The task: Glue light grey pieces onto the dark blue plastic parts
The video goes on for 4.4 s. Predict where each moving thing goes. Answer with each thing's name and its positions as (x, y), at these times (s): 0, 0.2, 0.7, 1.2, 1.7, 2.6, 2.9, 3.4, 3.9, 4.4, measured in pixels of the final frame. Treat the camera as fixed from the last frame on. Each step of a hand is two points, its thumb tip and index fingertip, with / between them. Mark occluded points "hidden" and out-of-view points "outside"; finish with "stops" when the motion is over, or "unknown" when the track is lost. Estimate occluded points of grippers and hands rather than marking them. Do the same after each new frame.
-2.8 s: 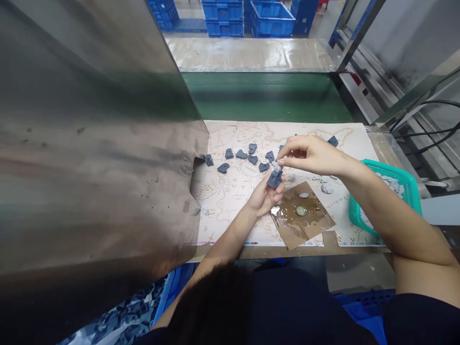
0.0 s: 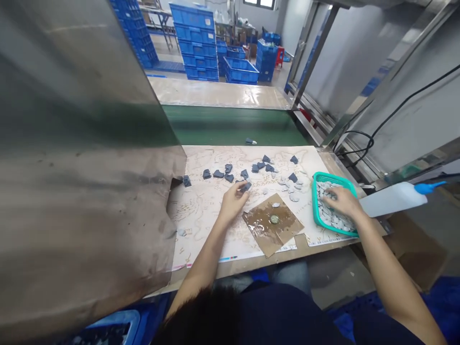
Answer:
dark blue plastic part: (246, 186) (265, 201) (259, 199) (265, 204) (266, 204) (265, 204) (264, 205) (263, 206) (262, 206) (249, 197)
light grey piece: hidden hidden hidden (328, 203) (327, 211) (274, 215) (279, 207) (274, 205) (271, 205) (254, 191)
left hand: (248, 193)/(249, 184) (261, 197)/(264, 196) (252, 193)/(256, 193) (260, 196)/(261, 197) (261, 196)/(261, 198) (266, 205)/(266, 196) (267, 206)/(267, 197) (267, 210)/(270, 201) (268, 210)/(272, 204) (252, 184)/(261, 194)
right hand: (323, 193)/(325, 190) (322, 205)/(319, 200) (322, 198)/(320, 198) (322, 201)/(323, 200) (314, 208)/(314, 198) (278, 216)/(271, 218) (290, 207)/(281, 206) (284, 209)/(272, 209) (282, 209)/(271, 211) (275, 175)/(269, 166)

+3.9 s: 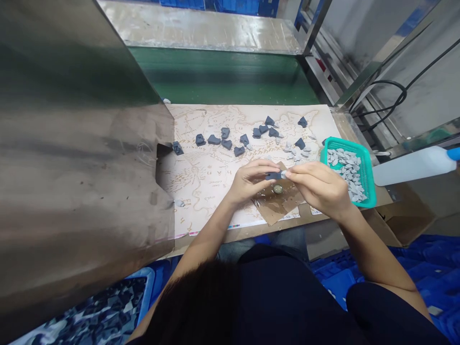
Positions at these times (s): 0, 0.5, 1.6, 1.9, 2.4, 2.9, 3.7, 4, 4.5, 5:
dark blue plastic part: (274, 175) (256, 162) (234, 140) (231, 76) (224, 72) stops
light grey piece: (284, 174) (263, 152) (218, 107) (236, 66) (230, 69) stops
dark blue plastic part: (178, 148) (178, 148) (178, 148) (178, 148) (178, 148) (204, 144) (238, 148) (234, 150) (241, 153) (243, 154)
light grey piece: hidden hidden hidden hidden hidden hidden (334, 174) (307, 183) (288, 181) (291, 176)
left hand: (276, 180)/(280, 173) (256, 150)/(267, 162) (240, 143)/(253, 155) (200, 141)/(199, 134) (213, 149)/(195, 138) (204, 153)/(201, 140) (241, 151)/(235, 145) (235, 150)/(236, 143) (244, 155)/(240, 148) (245, 157)/(242, 149)
right hand: (294, 179)/(280, 182) (288, 135)/(279, 123) (248, 132)/(255, 135) (256, 92)/(257, 98) (279, 80)/(280, 81) (334, 169)/(336, 164) (328, 178)/(328, 174) (302, 188)/(300, 182) (287, 187)/(287, 178) (289, 177)/(286, 171)

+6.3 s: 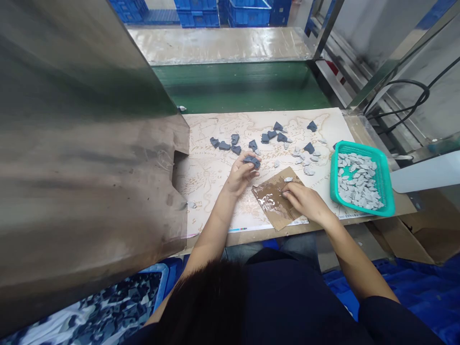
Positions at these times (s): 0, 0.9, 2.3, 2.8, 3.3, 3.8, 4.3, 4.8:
dark blue plastic part: (252, 161) (270, 174) (258, 163) (247, 130) (260, 97) stops
light grey piece: (285, 193) (283, 175) (267, 159) (257, 128) (262, 103) stops
dark blue plastic part: (224, 146) (224, 146) (224, 146) (224, 146) (234, 151) (240, 152) (258, 161) (266, 166)
light grey piece: hidden hidden hidden hidden hidden hidden (345, 162) (332, 168)
left hand: (257, 164)/(252, 157) (276, 177)/(272, 172) (263, 160)/(259, 160) (244, 147)/(237, 141) (234, 156)/(234, 146) (242, 151)/(238, 149) (261, 160)/(257, 159) (269, 163)/(264, 163)
right hand: (286, 192)/(285, 197) (284, 173)/(282, 173) (273, 161)/(272, 155) (258, 129)/(258, 129) (290, 102)/(292, 98) (343, 172)/(339, 164) (345, 164)/(345, 164) (329, 170)/(334, 166)

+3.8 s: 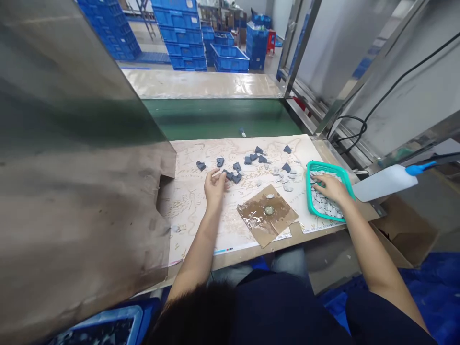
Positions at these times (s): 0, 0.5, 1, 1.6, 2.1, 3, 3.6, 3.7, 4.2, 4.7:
dark blue plastic part: (224, 172) (240, 180) (247, 184) (246, 184) (246, 185) (254, 192) stops
light grey piece: hidden (315, 178) (300, 185) (289, 193) (284, 196) (267, 196) (269, 202) (270, 201) (265, 208) (264, 194)
left hand: (225, 172)/(221, 169) (243, 178)/(239, 178) (249, 181)/(246, 181) (248, 180)/(245, 180) (254, 187)/(250, 183) (261, 196)/(260, 191) stops
right hand: (315, 185)/(311, 179) (314, 178)/(314, 178) (297, 184)/(302, 180) (293, 190)/(295, 188) (287, 195)/(292, 193) (266, 201)/(268, 196) (270, 206)/(268, 200) (270, 204)/(268, 200) (267, 210)/(263, 212) (264, 196)/(265, 192)

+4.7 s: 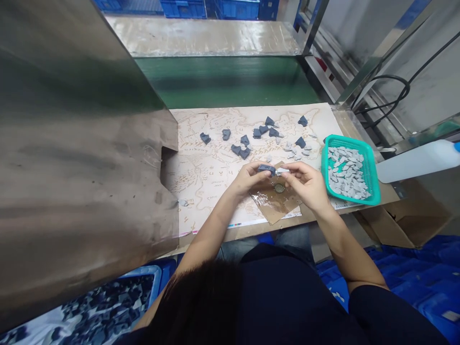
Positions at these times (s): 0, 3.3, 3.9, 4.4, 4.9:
dark blue plastic part: (267, 169) (182, 95) stops
light grey piece: (282, 171) (198, 97) stops
dark blue plastic part: (226, 134) (229, 144) (238, 157) (241, 159) (243, 160)
light grey piece: hidden hidden hidden (342, 162) (291, 179)
dark blue plastic part: (206, 139) (219, 142) (220, 147) stops
left hand: (273, 173)/(273, 169) (234, 142)/(233, 138) (239, 159)/(238, 153) (239, 160)/(238, 156) (242, 161)/(241, 155)

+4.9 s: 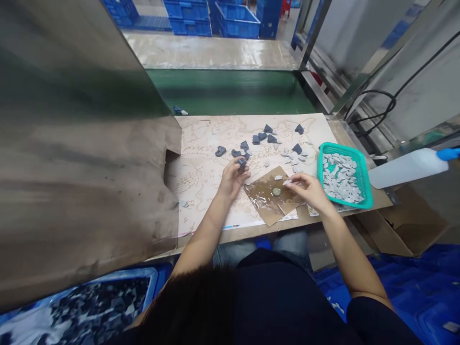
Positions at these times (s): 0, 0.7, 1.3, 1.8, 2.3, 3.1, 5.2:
dark blue plastic part: (242, 162) (245, 165) (256, 173) (253, 170) (264, 180) (260, 177) (223, 103)
light grey piece: (287, 182) (275, 182) (264, 170) (274, 189) (275, 178) (266, 174) (230, 103)
dark blue plastic part: (221, 151) (221, 151) (221, 151) (221, 151) (221, 151) (221, 151) (223, 142)
left hand: (241, 164)/(240, 159) (249, 167)/(246, 162) (262, 180)/(256, 170) (258, 175)/(256, 166) (268, 185)/(268, 177) (266, 183)/(266, 175) (233, 140)/(232, 140)
right hand: (285, 184)/(288, 182) (275, 184)/(277, 183) (267, 171)/(273, 171) (276, 189)/(278, 193) (279, 179)/(284, 179) (267, 177)/(272, 179) unknown

